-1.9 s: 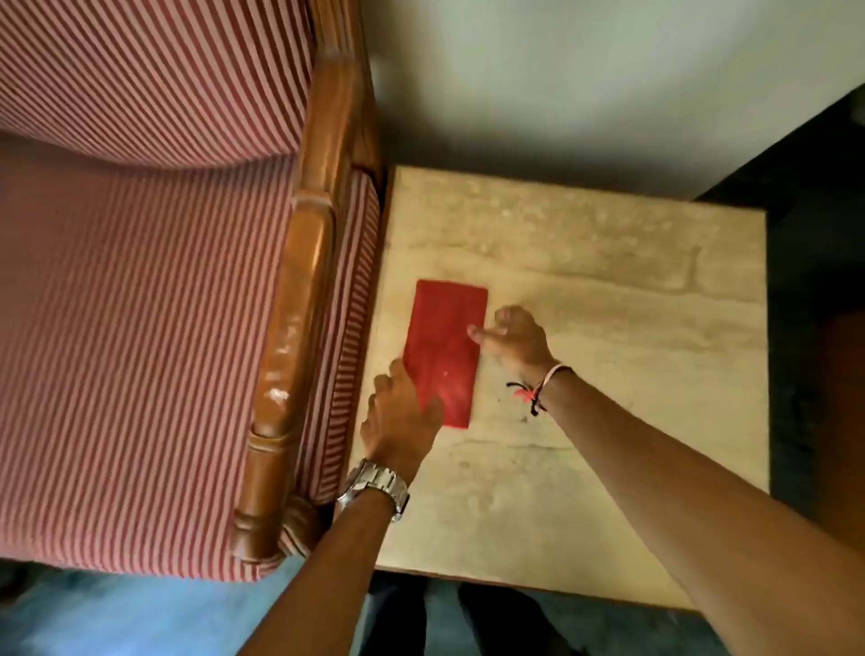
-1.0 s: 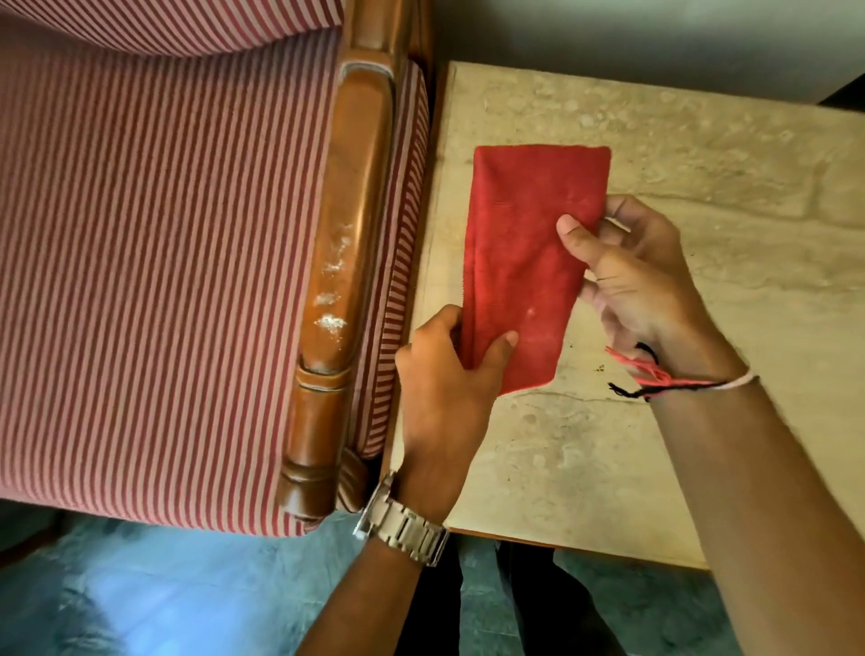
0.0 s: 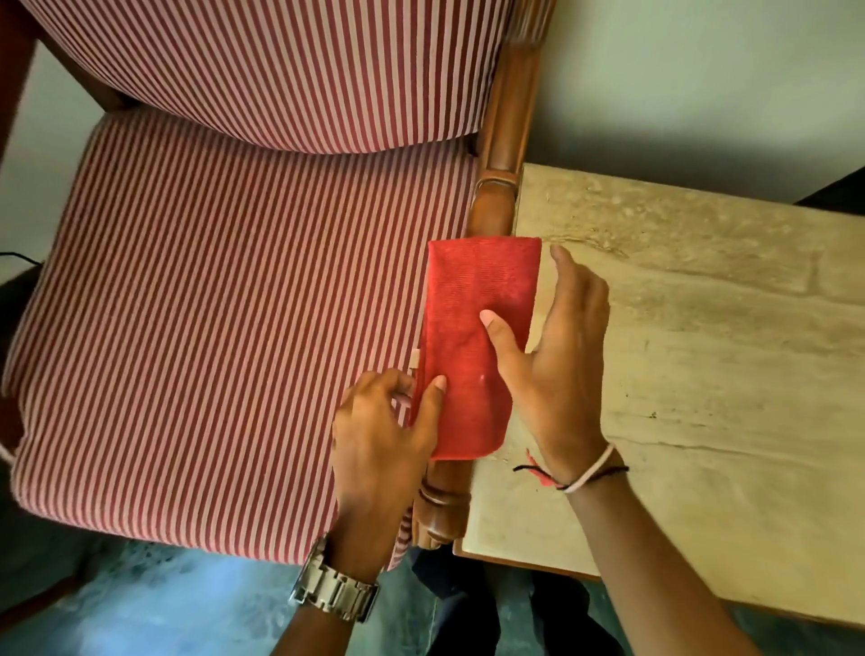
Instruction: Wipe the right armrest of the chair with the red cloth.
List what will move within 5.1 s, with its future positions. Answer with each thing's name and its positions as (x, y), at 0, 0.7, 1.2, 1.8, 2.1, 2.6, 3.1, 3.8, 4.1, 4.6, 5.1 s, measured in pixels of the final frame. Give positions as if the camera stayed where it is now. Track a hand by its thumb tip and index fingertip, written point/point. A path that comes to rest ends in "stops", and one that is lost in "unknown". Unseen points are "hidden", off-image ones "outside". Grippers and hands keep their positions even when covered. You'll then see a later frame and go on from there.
folded red cloth: (474, 346) (482, 240) (486, 254) (478, 253) (468, 343) (466, 353) (466, 339) (485, 234) (468, 342) (468, 319) (474, 295)
left hand: (442, 381)/(422, 389) (391, 349)/(381, 309) stops
right hand: (496, 304)/(557, 247) (448, 240)/(472, 167) (452, 249)/(484, 186) (442, 228)/(474, 165) (434, 312)/(470, 253) (435, 323)/(472, 268) (435, 312)/(467, 255) (462, 209)/(501, 152) (438, 313)/(479, 258) (440, 288)/(478, 231) (443, 265)/(481, 206)

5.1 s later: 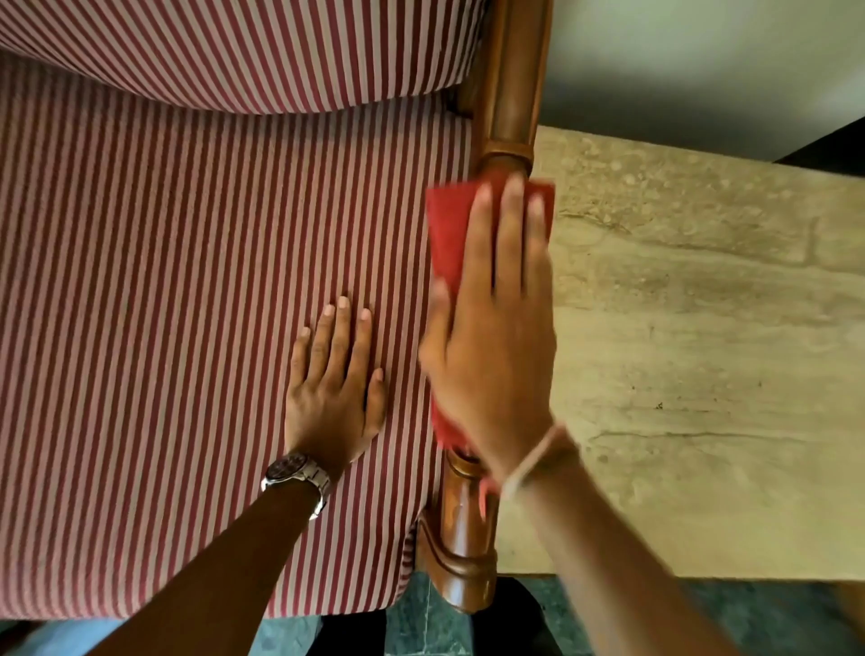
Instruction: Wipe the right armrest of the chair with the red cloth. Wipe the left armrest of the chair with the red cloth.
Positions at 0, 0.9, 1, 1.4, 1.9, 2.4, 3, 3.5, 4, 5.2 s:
folded red cloth: (488, 312) (484, 386) (485, 389) (484, 389) (91, 282) outside outside outside outside outside
left hand: (372, 365)/(355, 313) (374, 373)/(357, 322) (379, 372)/(361, 325) (490, 461)/(452, 425) (68, 378)/(71, 338) outside outside outside outside outside
right hand: (444, 274)/(493, 194) (436, 359)/(489, 282) (430, 356)/(485, 279) (521, 290)/(526, 273) (102, 148)/(132, 129) outside outside/(26, 230) (40, 302)/(60, 239) stops

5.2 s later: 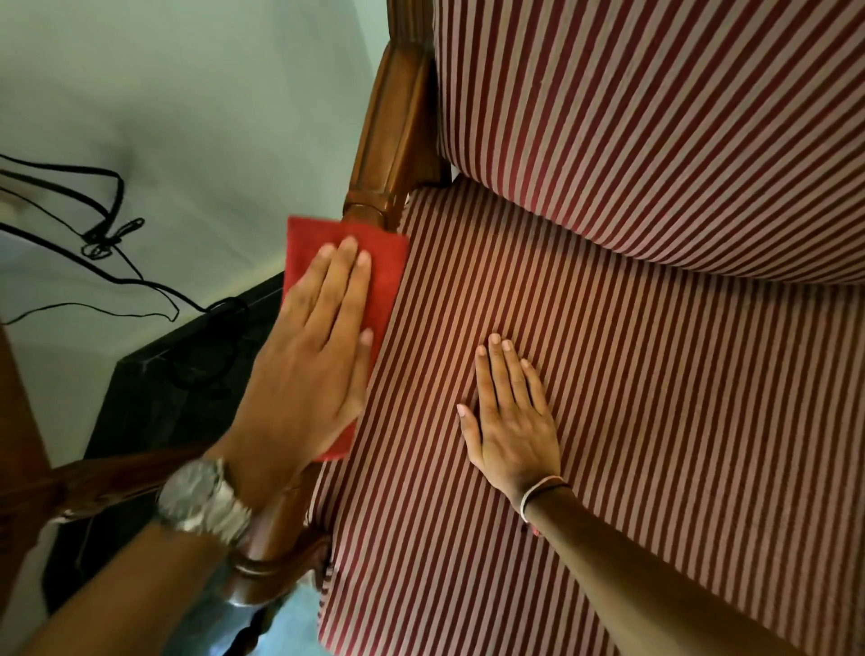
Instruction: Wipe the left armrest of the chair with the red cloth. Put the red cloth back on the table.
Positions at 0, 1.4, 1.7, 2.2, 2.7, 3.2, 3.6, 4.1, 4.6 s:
folded red cloth: (331, 335) (317, 366) (343, 285) (320, 349) (325, 344) (571, 429) outside outside outside
left hand: (366, 331)/(354, 261) (359, 368)/(341, 294) (376, 291)/(354, 217) (326, 378)/(288, 302) (304, 406)/(265, 377) (555, 506)/(501, 458) outside outside outside
right hand: (466, 400)/(489, 349) (465, 400)/(488, 349) (465, 400)/(488, 349) (449, 388)/(469, 343) (348, 313)/(375, 283) (601, 382)/(618, 349) outside outside outside

